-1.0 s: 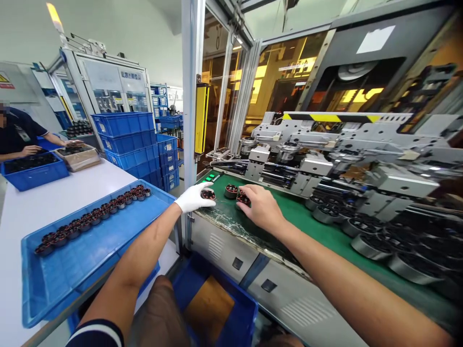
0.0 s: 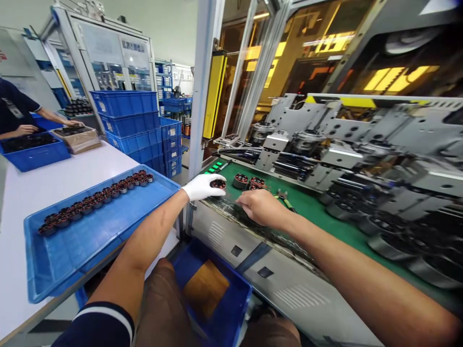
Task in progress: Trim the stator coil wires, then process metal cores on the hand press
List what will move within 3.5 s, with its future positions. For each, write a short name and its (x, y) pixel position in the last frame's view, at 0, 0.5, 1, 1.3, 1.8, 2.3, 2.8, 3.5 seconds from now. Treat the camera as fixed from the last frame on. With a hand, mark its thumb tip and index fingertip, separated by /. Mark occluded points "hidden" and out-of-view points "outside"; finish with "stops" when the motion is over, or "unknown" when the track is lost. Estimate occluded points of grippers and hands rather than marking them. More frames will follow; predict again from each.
copper-wound steel stator: (241, 181) (241, 181) (233, 186) (231, 188) (232, 189) hidden hidden hidden
copper-wound steel stator: (254, 188) (254, 188) (254, 188) (254, 188) (254, 188) (257, 189) (242, 185) (238, 183)
left hand: (225, 194)/(226, 182) (234, 181)/(232, 162) (239, 196)/(240, 183) (238, 198)/(239, 185) (239, 200)/(239, 186) (266, 201)/(266, 190) (250, 194)/(244, 190) (255, 192)/(243, 188)

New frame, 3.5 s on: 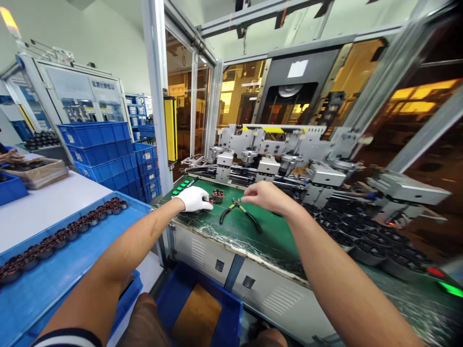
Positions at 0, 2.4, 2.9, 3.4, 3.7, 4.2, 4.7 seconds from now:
green and black handled cutting pliers: (239, 209) (239, 209) (239, 209) (239, 209) (234, 213) (253, 250) (219, 344)
copper-wound steel stator: (217, 196) hidden hidden (147, 291) (169, 275) (171, 282) (169, 294)

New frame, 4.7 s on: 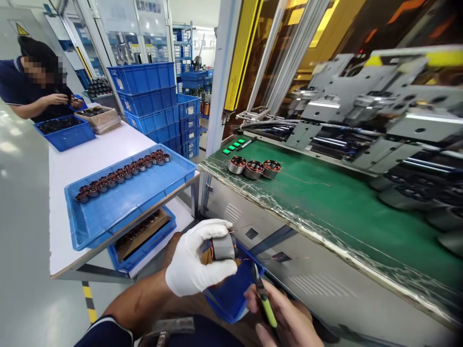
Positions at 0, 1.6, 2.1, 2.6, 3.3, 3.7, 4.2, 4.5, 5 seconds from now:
green and black handled cutting pliers: (265, 303) hidden hidden (314, 198) (335, 200) (326, 203) stops
copper-wound steel stator: (237, 165) (237, 165) (237, 165) (237, 165) (224, 203) (240, 274) (243, 292) (232, 254) (235, 247)
copper-wound steel stator: (221, 248) (158, 177) (155, 175) (158, 156) (162, 158) stops
left hand: (233, 269)/(225, 234) (166, 180)/(162, 175) (160, 175)/(157, 172) (164, 152)/(161, 149) (226, 211)/(236, 199) (245, 280)/(260, 250) outside/(260, 295) (255, 287)/(244, 238) (246, 274)/(238, 231)

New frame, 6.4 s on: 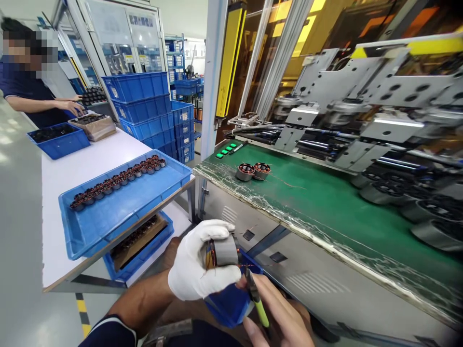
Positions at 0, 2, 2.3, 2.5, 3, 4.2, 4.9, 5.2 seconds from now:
green and black handled cutting pliers: (258, 303) hidden (311, 198) (315, 196) (333, 198) (333, 198) (333, 198) (320, 198)
copper-wound steel stator: (222, 253) (144, 181) (141, 166) (150, 167) stops
copper-wound steel stator: (245, 172) (245, 172) (245, 172) (245, 172) (237, 189) (257, 271) (236, 243) (224, 243)
left hand: (242, 280)/(230, 238) (151, 177)/(148, 177) (150, 161)/(149, 161) (212, 168)/(207, 146) (239, 199)/(245, 180) (272, 295)/(273, 259) (252, 267)/(242, 234) (235, 260)/(228, 229)

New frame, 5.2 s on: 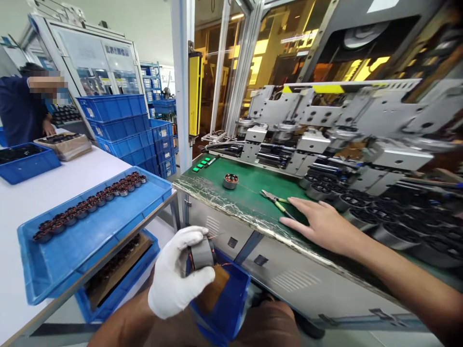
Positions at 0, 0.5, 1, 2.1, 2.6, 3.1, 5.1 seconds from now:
green and black handled cutting pliers: (281, 203) (255, 307) (243, 306) hidden hidden (277, 206) (268, 212)
copper-wound steel stator: (200, 254) (207, 250) (210, 260) (126, 205) (127, 202) (138, 182) (114, 197)
copper-wound steel stator: (230, 181) (230, 181) (230, 181) (230, 181) (230, 181) (230, 181) (202, 269)
left hand: (211, 270)/(202, 240) (219, 269)/(208, 236) (222, 280)/(212, 246) (142, 199)/(138, 197) (130, 202)/(127, 200) (146, 180)/(141, 173) (213, 300)/(204, 252)
right hand: (283, 219)/(286, 201) (261, 316)/(248, 285) (250, 317)/(236, 281) unknown

